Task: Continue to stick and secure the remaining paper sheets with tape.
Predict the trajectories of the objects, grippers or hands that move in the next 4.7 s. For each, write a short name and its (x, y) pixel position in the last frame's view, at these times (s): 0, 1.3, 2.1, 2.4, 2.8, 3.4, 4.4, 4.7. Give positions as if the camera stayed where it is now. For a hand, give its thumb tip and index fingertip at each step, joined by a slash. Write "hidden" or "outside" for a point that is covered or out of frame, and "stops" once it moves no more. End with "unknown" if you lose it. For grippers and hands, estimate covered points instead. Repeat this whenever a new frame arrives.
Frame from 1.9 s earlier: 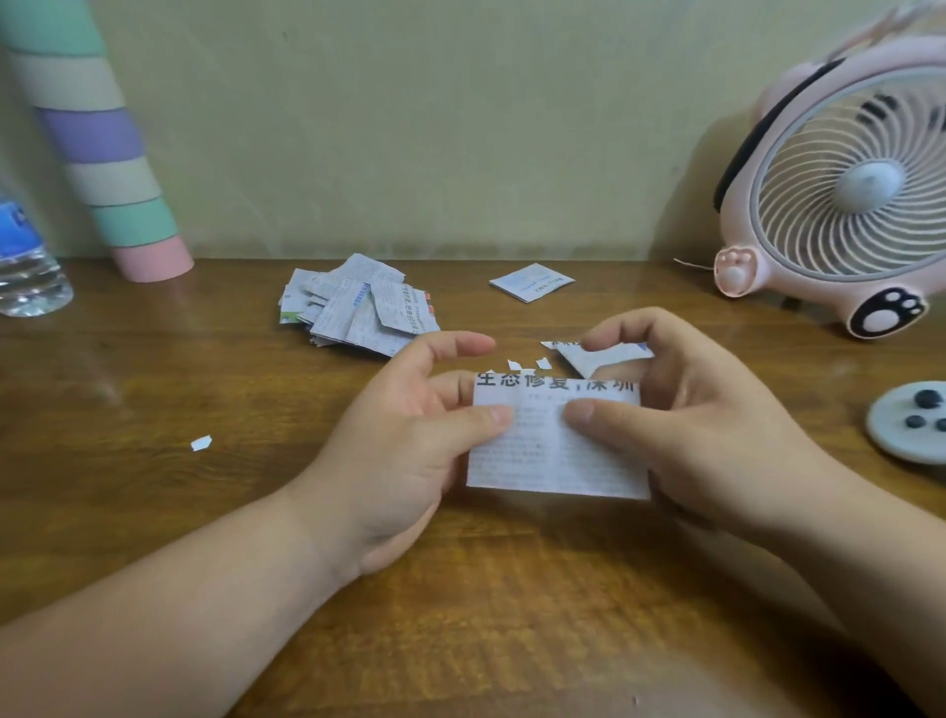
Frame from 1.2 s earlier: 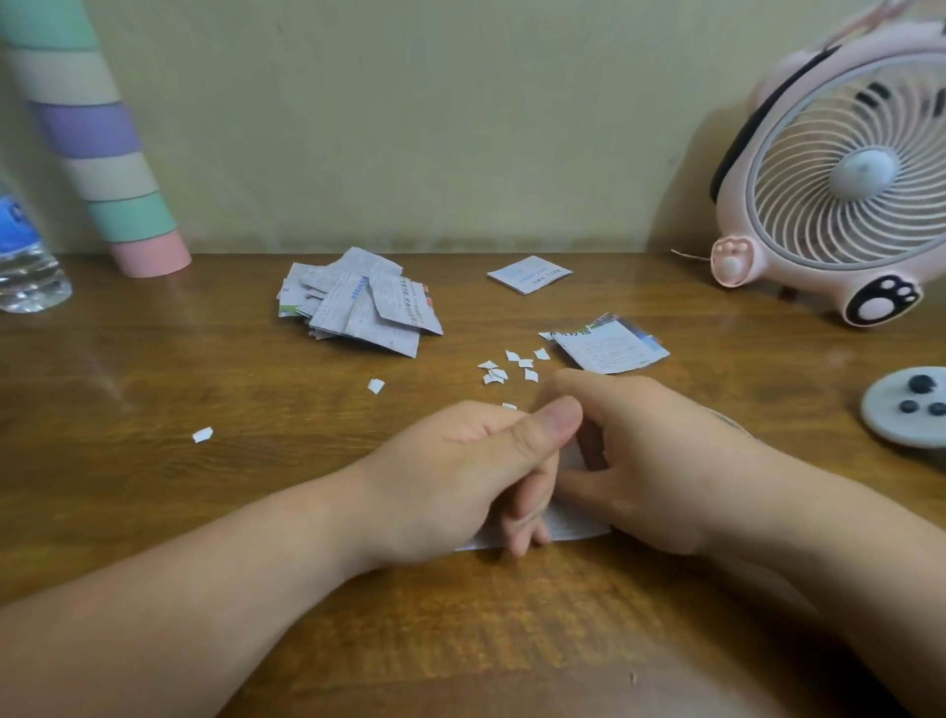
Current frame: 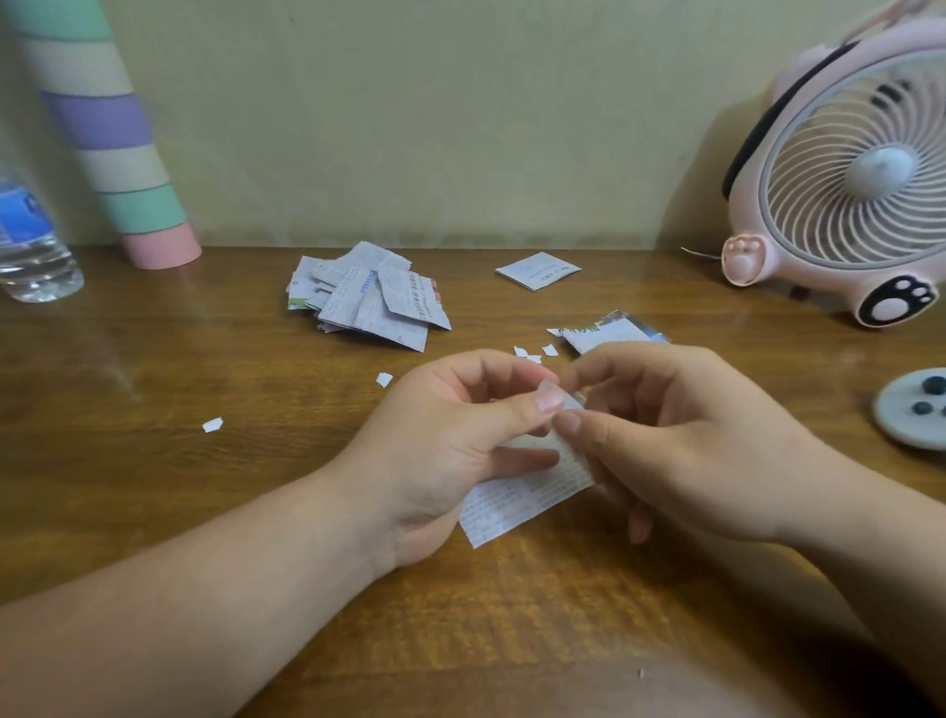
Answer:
thin white tape roll: (588, 437) (568, 410) hidden hidden hidden (688, 483) stops
small white piece of tape: hidden hidden hidden hidden (559, 385) (576, 385) (580, 383) (583, 385)
left hand: (565, 409)/(563, 395) (545, 367)/(549, 384) (552, 403)/(564, 421) (559, 394)/(566, 425) (518, 350)/(566, 399) (484, 329)/(587, 401) (510, 341)/(582, 391) (511, 340)/(585, 396)
right hand: (552, 417)/(547, 405) (520, 424)/(525, 433) (588, 403)/(592, 373) (573, 408)/(558, 420) (584, 394)/(582, 405) (567, 389)/(585, 427) (573, 391)/(582, 425) (585, 399)/(593, 424)

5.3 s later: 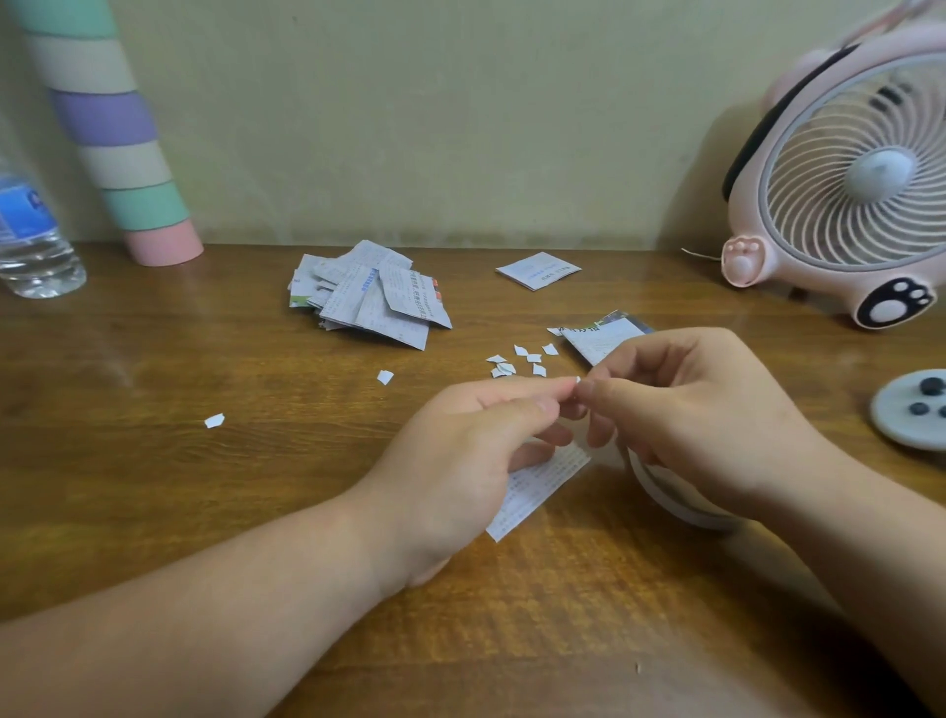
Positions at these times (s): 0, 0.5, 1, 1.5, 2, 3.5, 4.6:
folded newspaper piece with bold headline: (522, 478) (522, 478) (522, 478) (522, 478) (522, 478) (604, 451) (679, 467)
small white piece of tape: (578, 380) (577, 392) (575, 404) (553, 399) (545, 401) hidden hidden
left hand: (543, 403)/(585, 389) (558, 425)/(608, 395) (562, 428)/(581, 410) (552, 418)/(555, 415) (520, 375)/(524, 402) (543, 415)/(517, 326) (530, 447)/(581, 401)
right hand: (583, 381)/(584, 414) (583, 395)/(582, 415) (575, 410)/(589, 421) (562, 396)/(574, 421) (580, 374)/(567, 374) (562, 418)/(578, 371) (593, 435)/(594, 448)

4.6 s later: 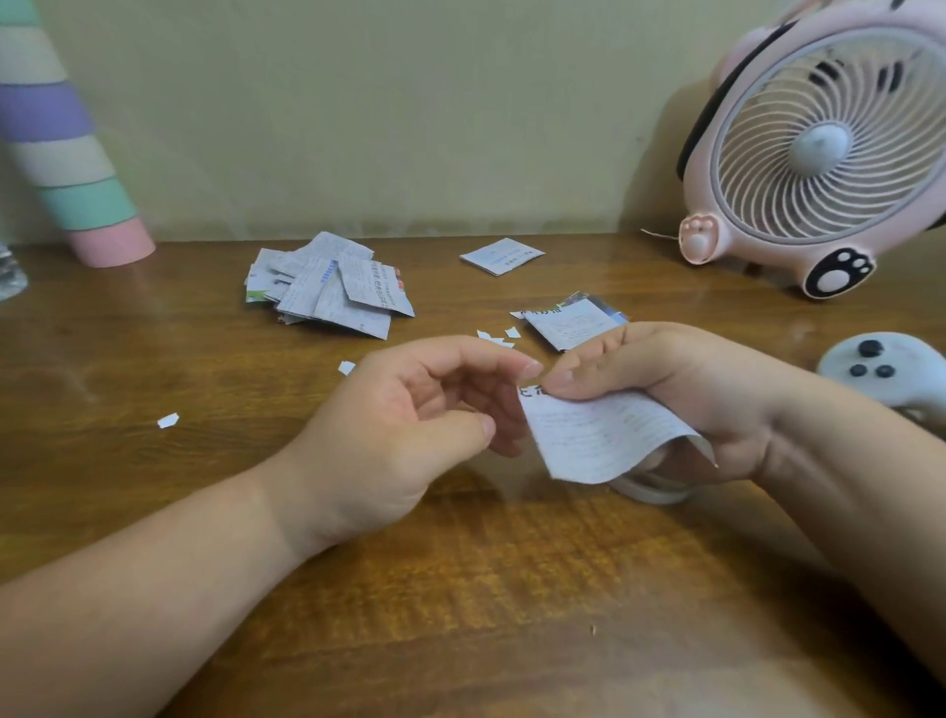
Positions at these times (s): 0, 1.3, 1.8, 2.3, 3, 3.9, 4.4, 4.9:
folded newspaper piece with bold headline: (609, 429) (613, 433) (544, 405) (514, 345) (512, 380) (526, 395) (550, 441) (586, 417)
left hand: (485, 426)/(533, 378) (538, 434)/(533, 443) (505, 393)/(513, 403) (444, 308)/(543, 368) (501, 355)/(527, 341) (416, 305)/(418, 355) (509, 371)/(531, 347) (472, 457)/(548, 375)
right hand: (545, 410)/(545, 422) (544, 393)/(548, 414) (532, 364)/(536, 255) (515, 351)/(521, 360) (531, 315)/(530, 332) (533, 311)/(539, 332) (526, 353)/(514, 351) (538, 387)/(524, 368)

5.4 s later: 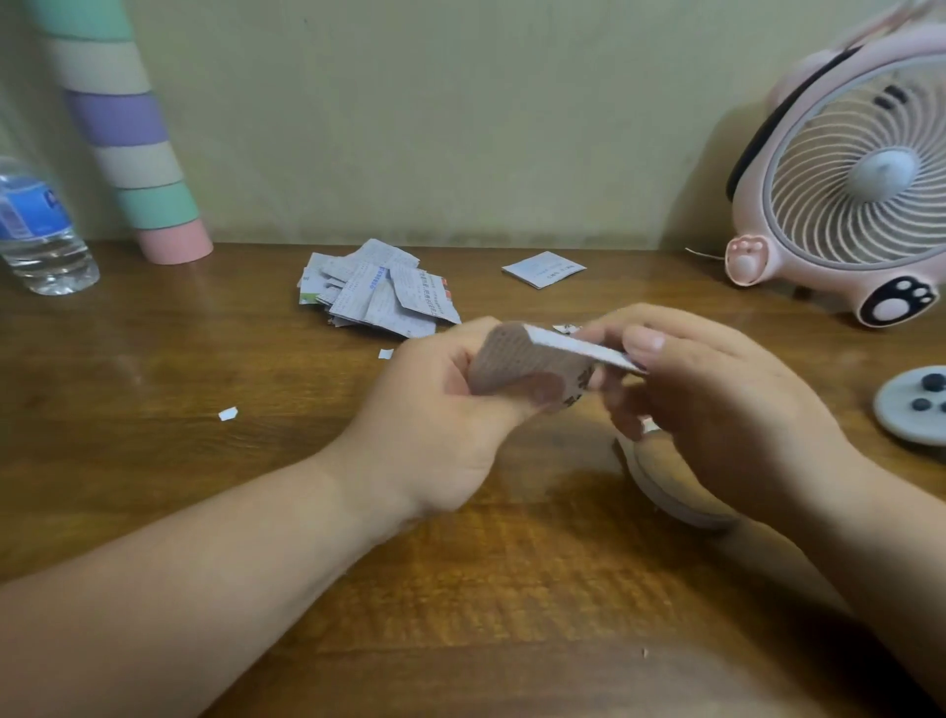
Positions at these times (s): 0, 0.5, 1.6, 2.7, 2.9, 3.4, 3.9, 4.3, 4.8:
folded newspaper piece with bold headline: (544, 360) (559, 387) (602, 478) (567, 441) (558, 485) (534, 499) stops
thin white tape roll: (683, 477) (683, 477) (683, 477) (683, 477) (685, 477) (691, 477) (616, 427) (603, 420) (603, 425)
left hand: (559, 384)/(564, 372) (547, 364)/(582, 380) (532, 361)/(536, 386) (480, 305)/(488, 320) (576, 338)/(538, 390) (616, 401)/(575, 470) (590, 436)/(561, 359) (572, 415)/(574, 387) (564, 392)/(575, 363)
right hand: (627, 345)/(585, 378) (567, 390)/(573, 398) (562, 453)/(562, 430) (567, 402)/(581, 396) (545, 432)/(562, 441) (648, 473)/(659, 454) (630, 479)/(653, 470) (597, 463)/(625, 438) (570, 379)/(576, 407)

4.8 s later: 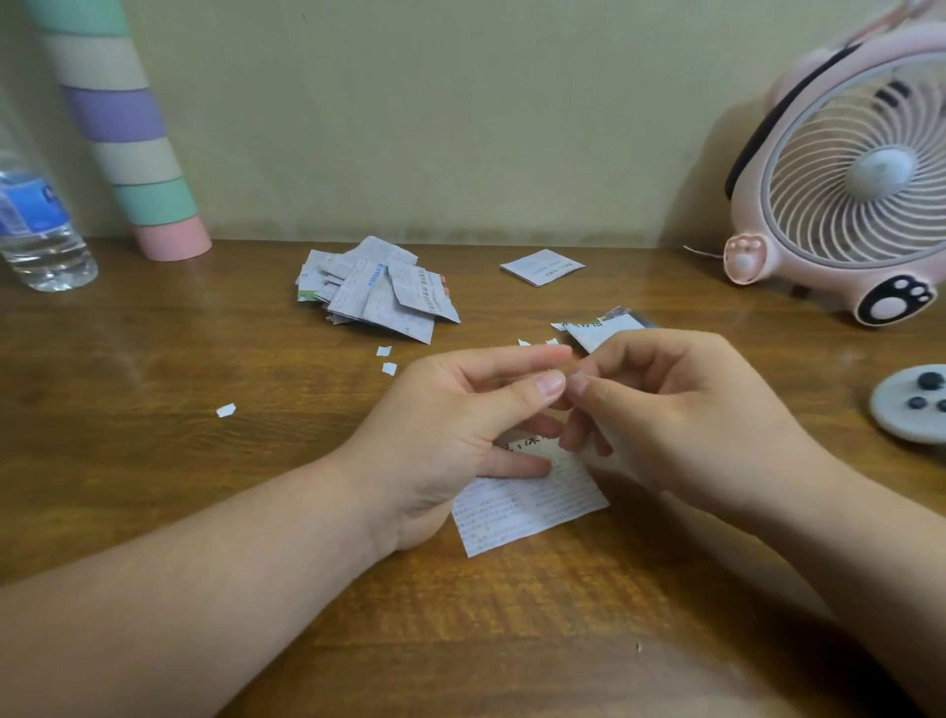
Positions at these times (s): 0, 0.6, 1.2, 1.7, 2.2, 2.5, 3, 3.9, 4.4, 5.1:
thin white tape roll: (599, 422) (590, 426) (592, 430) (593, 432) (597, 411) (662, 430) hidden hidden hidden hidden
small white piece of tape: hidden hidden hidden (546, 345) (547, 366) (548, 378) (549, 399) hidden hidden hidden
left hand: (560, 390)/(572, 360) (560, 376)/(574, 382) (556, 375)/(557, 364) (558, 370)/(561, 353) (550, 373)/(546, 372) (552, 387)/(548, 404) (548, 396)/(559, 415) (524, 327)/(602, 389) (557, 353)/(604, 417) (545, 352)/(604, 403)
right hand: (567, 377)/(572, 404) (556, 389)/(523, 351) (541, 387)/(544, 369) (554, 364)/(545, 396) (529, 432)/(558, 466) (605, 373)/(614, 385) (610, 414)/(606, 382) (572, 378)/(560, 408) (580, 398)/(573, 422) (579, 395)/(567, 421)

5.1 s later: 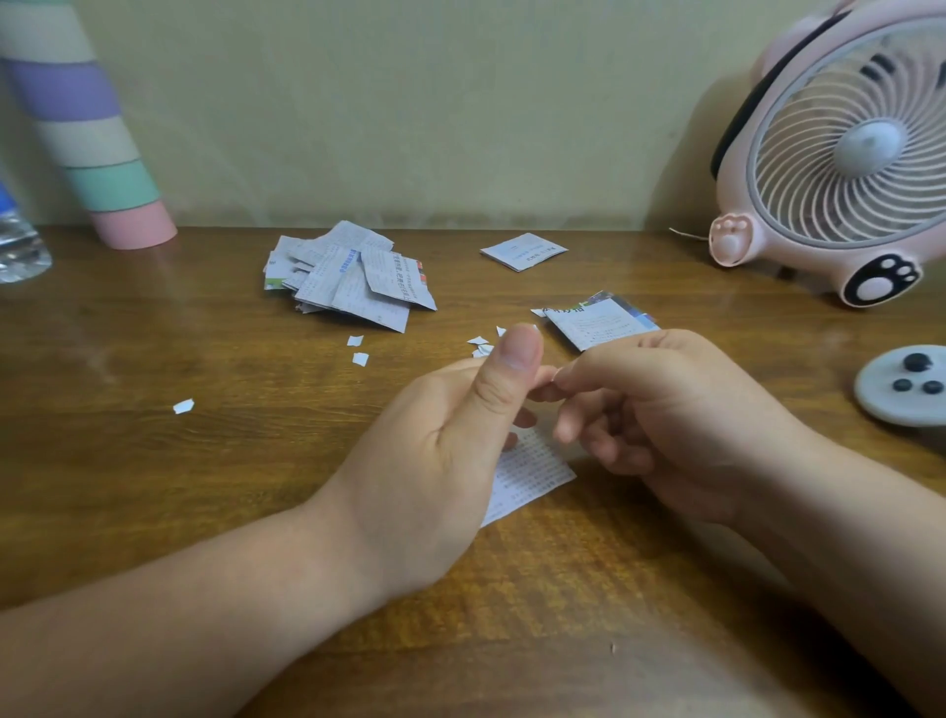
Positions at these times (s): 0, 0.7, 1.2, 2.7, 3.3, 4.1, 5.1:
folded newspaper piece with bold headline: (513, 477) (513, 477) (513, 477) (482, 500) (481, 508) (570, 435) (611, 428)
small white piece of tape: hidden (548, 383) (539, 372) (510, 384) hidden hidden hidden
left hand: (507, 337)/(578, 391) (534, 396)/(557, 389) (530, 402)/(557, 375) (421, 288)/(456, 382) (512, 379)/(481, 326) (524, 400)/(513, 359) (535, 424)/(546, 389)
right hand: (554, 384)/(543, 411) (551, 395)/(566, 416) (528, 379)/(545, 411) (495, 488)/(503, 379) (524, 480)/(484, 392) (529, 382)/(519, 404) (562, 397)/(534, 419)

